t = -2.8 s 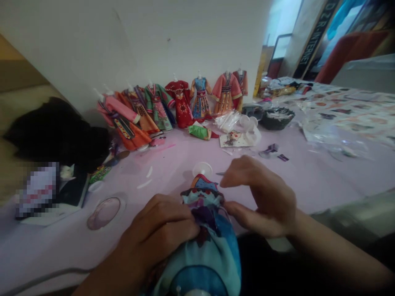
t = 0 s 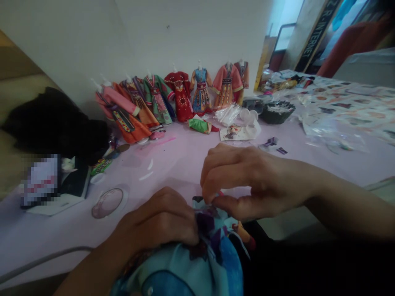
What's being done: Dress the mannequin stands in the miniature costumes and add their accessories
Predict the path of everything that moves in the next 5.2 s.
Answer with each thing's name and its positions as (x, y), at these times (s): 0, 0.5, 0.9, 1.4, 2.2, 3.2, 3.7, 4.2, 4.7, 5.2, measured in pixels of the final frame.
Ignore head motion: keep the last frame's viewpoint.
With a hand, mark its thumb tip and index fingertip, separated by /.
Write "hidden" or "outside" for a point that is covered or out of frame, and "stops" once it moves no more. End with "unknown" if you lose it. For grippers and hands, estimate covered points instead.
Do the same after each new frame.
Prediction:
left hand: (177, 278)/(197, 251) (185, 264)/(202, 247) (191, 287)/(207, 261) (190, 291)/(202, 255) outside/(204, 260) (196, 294)/(207, 258) (201, 291)/(206, 257) unknown
right hand: (217, 203)/(215, 210) (216, 211)/(213, 223) (209, 206)/(210, 216) (215, 219)/(221, 219) (218, 216)/(222, 222) (218, 214)/(219, 222) (210, 205)/(213, 212) (224, 212)/(219, 211) (230, 226)/(216, 219) (230, 225)/(224, 226)

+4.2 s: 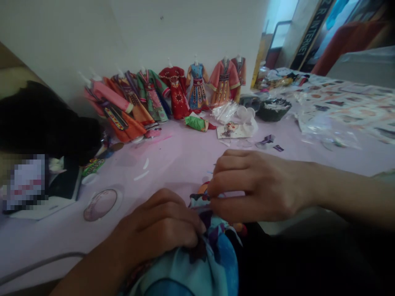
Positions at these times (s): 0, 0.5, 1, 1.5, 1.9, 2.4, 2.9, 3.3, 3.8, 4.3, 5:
mannequin stand in turquoise costume: (207, 243) (209, 244) (207, 239) (204, 233) (191, 217) (172, 169) (171, 148) (174, 147) (174, 146) (173, 149) (172, 148)
right hand: (223, 213)/(218, 212) (230, 229)/(215, 221) (229, 227)/(223, 227) (236, 249)/(205, 214) (234, 266)/(203, 180) (184, 176)/(173, 156) (179, 142)/(176, 140) (180, 134)/(179, 137) (170, 118)/(167, 113) (154, 125)/(153, 116) (153, 130)/(155, 120)

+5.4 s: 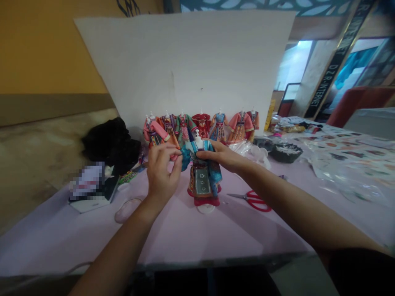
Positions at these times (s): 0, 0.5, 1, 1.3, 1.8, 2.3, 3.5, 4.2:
mannequin stand in turquoise costume: (201, 170) (203, 171) (209, 172) (209, 172) (210, 170) (210, 169) (208, 173) (209, 174)
left hand: (183, 159)/(184, 157) (192, 167)/(195, 166) (200, 176)/(195, 167) (203, 177)/(195, 167) (202, 176)/(196, 167) (205, 174)/(199, 165) (207, 176)/(198, 168) (199, 175)/(198, 173)
right hand: (196, 155)/(196, 152) (198, 153)/(197, 153) (214, 161)/(212, 147) (224, 182)/(221, 165) (216, 177)/(217, 163) (213, 173)/(214, 163) (211, 176)/(211, 165) (214, 177)/(213, 167)

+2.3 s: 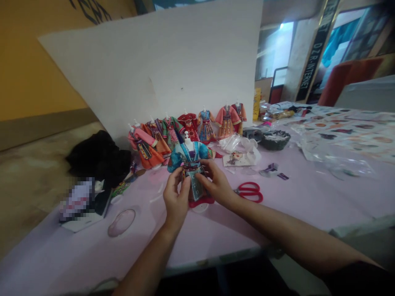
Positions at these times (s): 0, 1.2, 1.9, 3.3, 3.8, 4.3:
left hand: (188, 177)/(182, 168) (189, 179)/(181, 171) (181, 178)/(180, 177) (188, 181)/(185, 171) stops
right hand: (196, 175)/(196, 164) (194, 178)/(194, 167) (197, 179)/(196, 168) (193, 184)/(193, 166) stops

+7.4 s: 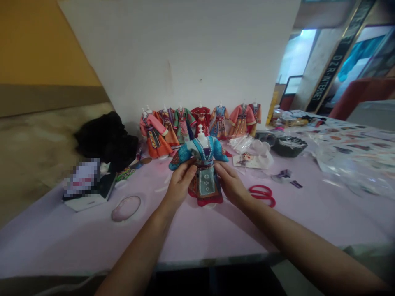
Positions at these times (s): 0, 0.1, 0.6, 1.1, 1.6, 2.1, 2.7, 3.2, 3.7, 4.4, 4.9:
mannequin stand in turquoise costume: (205, 169) (205, 168) (206, 169) (207, 170) (204, 167) (206, 165) (205, 165) (205, 167) (206, 168) (209, 168) (213, 169)
left hand: (197, 166)/(199, 158) (194, 165)/(198, 159) (199, 170)/(202, 160) (192, 167)/(202, 161) (199, 169)/(200, 161) (199, 164)/(202, 156) (200, 162)/(201, 154) (195, 160)/(200, 155) (191, 158)/(196, 157) (182, 150)/(169, 133) (217, 154)/(207, 135)
right hand: (214, 165)/(207, 164) (215, 165)/(207, 165) (214, 166)/(207, 169) (219, 162)/(205, 162) (217, 164)/(206, 162) (221, 161)/(210, 153) (220, 156)/(207, 154) (217, 159)/(209, 152) (223, 156)/(212, 154) (227, 143)/(222, 136) (217, 146)/(213, 138)

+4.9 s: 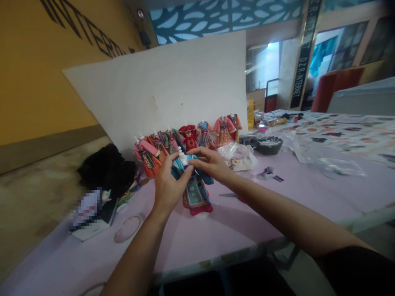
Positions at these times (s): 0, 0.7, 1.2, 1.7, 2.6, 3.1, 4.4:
left hand: (193, 167)/(183, 153) (189, 167)/(183, 153) (187, 166)/(180, 153) (168, 177)/(165, 176) (163, 181)/(159, 172) (162, 182)/(160, 177) (159, 187)/(155, 175)
right hand: (190, 161)/(188, 155) (184, 161)/(186, 157) (209, 156)/(210, 159) (215, 167)/(216, 167) (220, 164)/(218, 155) (218, 167)/(216, 161) (194, 161)/(190, 152)

